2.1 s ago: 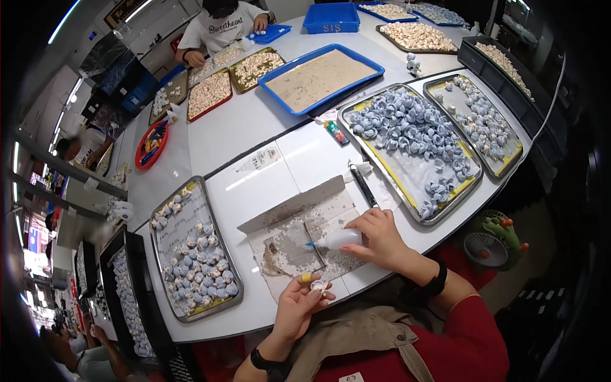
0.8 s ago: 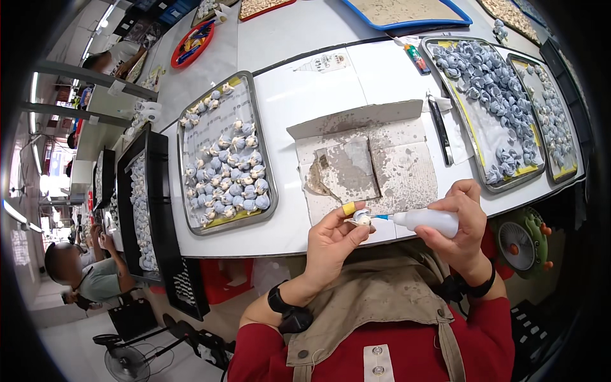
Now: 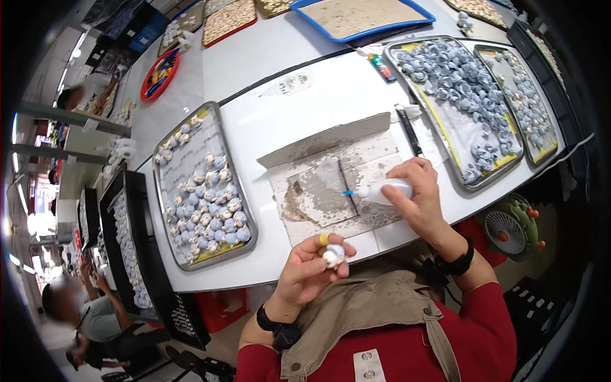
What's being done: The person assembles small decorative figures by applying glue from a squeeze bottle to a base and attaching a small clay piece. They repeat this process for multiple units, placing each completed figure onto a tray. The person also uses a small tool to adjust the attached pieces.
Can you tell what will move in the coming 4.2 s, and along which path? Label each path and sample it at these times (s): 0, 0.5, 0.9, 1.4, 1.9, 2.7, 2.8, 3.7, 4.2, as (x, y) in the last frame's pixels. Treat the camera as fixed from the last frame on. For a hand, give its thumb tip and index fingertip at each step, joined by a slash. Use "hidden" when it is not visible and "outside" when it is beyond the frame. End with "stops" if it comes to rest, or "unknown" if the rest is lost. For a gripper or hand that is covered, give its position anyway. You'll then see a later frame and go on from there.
white glue squeeze bottle with blue nozzle: (384, 191) (379, 180) stops
small white and blue figure head: (332, 255) (354, 241) (365, 227) (366, 229) (359, 237) (371, 254) (373, 256) (282, 230) (171, 152)
small blue-grey cap piece: hidden (477, 148) (451, 141) (402, 223) (360, 233) (372, 253) (374, 255) (284, 229) (171, 152)
left hand: (318, 261)/(336, 235) (349, 249)/(356, 223) (365, 236)/(363, 211) (360, 232)/(365, 212) (358, 244)/(359, 220) (369, 267)/(372, 237) (372, 269)/(374, 240) (287, 236)/(280, 215) (174, 156)/(165, 149)
right hand: (385, 191)/(392, 179) (472, 153)/(476, 138) (451, 143)/(456, 134) (399, 230)/(413, 212) (372, 243)/(375, 236) (374, 263)/(363, 229) (376, 267)/(367, 234) (348, 272)/(334, 229) (394, 199)/(389, 193)

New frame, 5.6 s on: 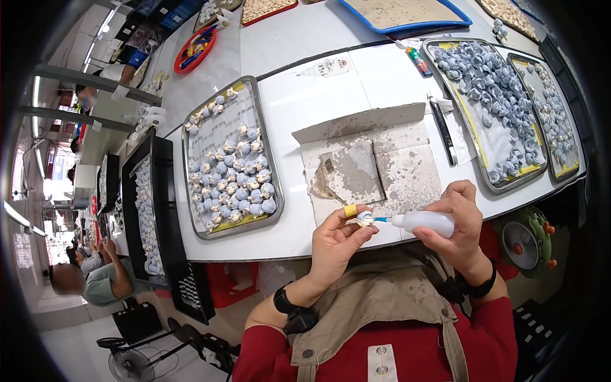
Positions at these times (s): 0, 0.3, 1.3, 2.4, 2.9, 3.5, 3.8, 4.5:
white glue squeeze bottle with blue nozzle: (425, 223) (426, 221) (410, 160) stops
small white and blue figure head: (365, 219) (362, 218) (364, 238) (381, 217) (380, 218) (394, 231) (391, 240) (313, 178)
small blue-grey cap piece: hidden hidden hidden (385, 214) (381, 215) (394, 229) (392, 240) (316, 178)
left hand: (367, 230)/(363, 205) (364, 227)/(359, 204) (349, 241)/(365, 220) (377, 220)/(381, 198) (380, 226)/(382, 202) (388, 244)/(395, 218) (389, 253)/(395, 229) (319, 186)/(313, 161)
right hand: (415, 231)/(430, 212) (417, 227)/(432, 211) (441, 167)/(447, 157) (380, 231)/(394, 213) (388, 228)/(396, 222) (396, 247)/(390, 206) (394, 253)/(386, 221) (385, 237)/(380, 194)

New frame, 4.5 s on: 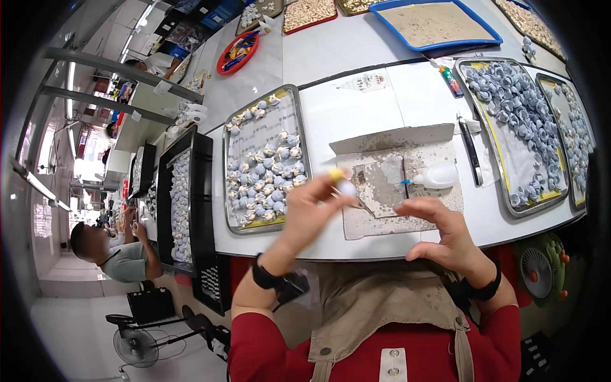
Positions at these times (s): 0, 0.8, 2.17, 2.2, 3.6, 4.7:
white glue squeeze bottle with blue nozzle: (436, 177) (436, 177) (436, 237) (436, 237) (436, 191) (436, 191)
small white and blue figure head: hidden hidden (385, 231) (385, 230) (400, 239) (402, 234)
small blue-grey cap piece: hidden hidden hidden hidden (538, 158) (402, 231)
left hand: (350, 196)/(346, 172) (234, 125)/(233, 122) (390, 240)/(386, 216) (390, 240)/(386, 216) (394, 242)/(403, 226) (401, 243)/(404, 218)
right hand: (406, 250)/(405, 208) (459, 187)/(458, 177) (428, 243)/(445, 229) (428, 242)/(444, 229) (530, 152)/(537, 153) (413, 244)/(418, 236)

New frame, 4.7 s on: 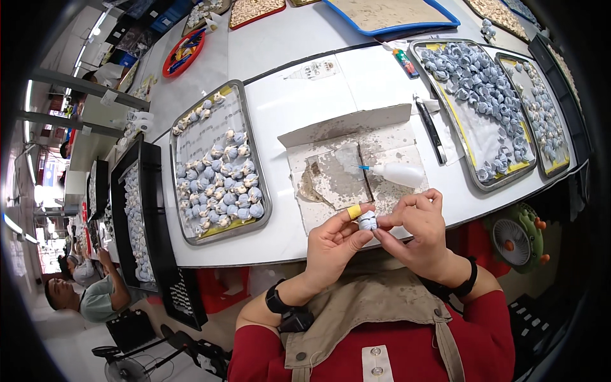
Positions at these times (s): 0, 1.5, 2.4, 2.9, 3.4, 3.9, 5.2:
white glue squeeze bottle with blue nozzle: (400, 174) (400, 174) (400, 174) (400, 175) (421, 213) (409, 229) (397, 177)
small white and blue figure head: (368, 223) (376, 249) (210, 108) hidden hidden hidden hidden
small white and blue figure head: hidden hidden hidden (276, 166) (352, 216) (350, 221) (339, 251)
small blue-grey cap piece: (368, 220) (377, 249) (211, 106) hidden hidden hidden hidden
left hand: (368, 232)/(368, 205) (372, 258)/(380, 236) (216, 117)/(205, 107) (272, 167)/(271, 152) (355, 225)/(349, 201) (356, 232)/(346, 206) (320, 249)/(351, 236)
right hand: (380, 231)/(385, 223) (377, 265)/(377, 235) (401, 187)/(400, 183) (400, 187)/(406, 158) (412, 223)/(424, 202) (399, 236)/(416, 219) (397, 182)/(404, 170)

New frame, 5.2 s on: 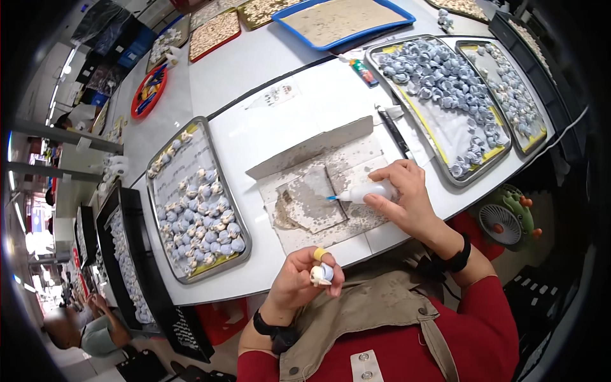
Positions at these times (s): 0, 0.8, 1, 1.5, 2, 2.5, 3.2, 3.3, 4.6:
small white and blue figure head: (322, 274) (357, 231) (354, 233) (345, 235) (352, 237) (354, 246) (370, 261) (369, 258) hidden
small blue-grey cap piece: hidden (394, 193) (360, 230) (345, 233) (352, 235) (355, 245) (370, 260) (370, 258) hidden
left hand: (302, 275)/(331, 258) (347, 231)/(355, 215) (340, 230)/(351, 215) (346, 247)/(342, 221) (355, 247)/(349, 218) (350, 258)/(352, 233) (371, 271)/(376, 247) (363, 269)/(366, 246) (283, 240)/(288, 221)
right hand: (371, 196)/(377, 182) (394, 201)/(397, 191) (354, 246)/(359, 224) (360, 244)/(358, 233) (365, 242)/(370, 233) (366, 250)/(369, 231) (376, 269)/(366, 244) (372, 268)/(359, 240) (371, 204)/(374, 180)

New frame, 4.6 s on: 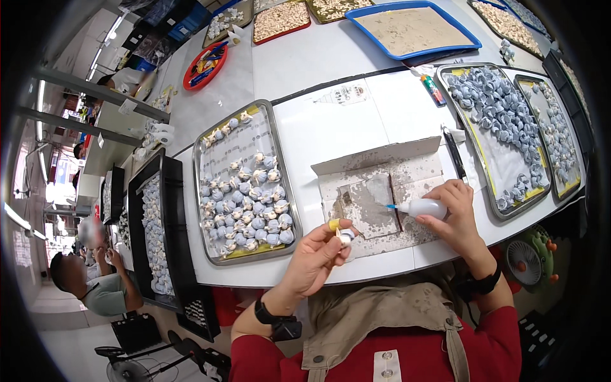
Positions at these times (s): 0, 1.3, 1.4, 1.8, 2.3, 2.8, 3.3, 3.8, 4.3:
white glue squeeze bottle with blue nozzle: (424, 208) (433, 250) (433, 250) (432, 225) (436, 202) stops
small white and blue figure head: (344, 238) (374, 242) (374, 242) (365, 237) (392, 255) (406, 243) (401, 242) (408, 242) (405, 250)
small blue-grey cap piece: hidden hidden hidden hidden hidden (503, 155) (490, 168) (492, 190) (411, 248)
left hand: (338, 240)/(344, 223) (374, 251)/(371, 228) (374, 251)/(372, 229) (363, 247)/(362, 225) (387, 265)/(394, 240) (402, 252)/(407, 229) (395, 249)/(401, 230) (406, 251)/(407, 228) (404, 253)/(405, 226)
right hand: (422, 220)/(429, 198) (422, 253)/(436, 240) (422, 253)/(435, 239) (426, 229)/(435, 213) (506, 143)/(510, 135) (508, 162)/(505, 149) (496, 171)/(491, 164) (486, 203)/(495, 177) (417, 258)/(419, 239)

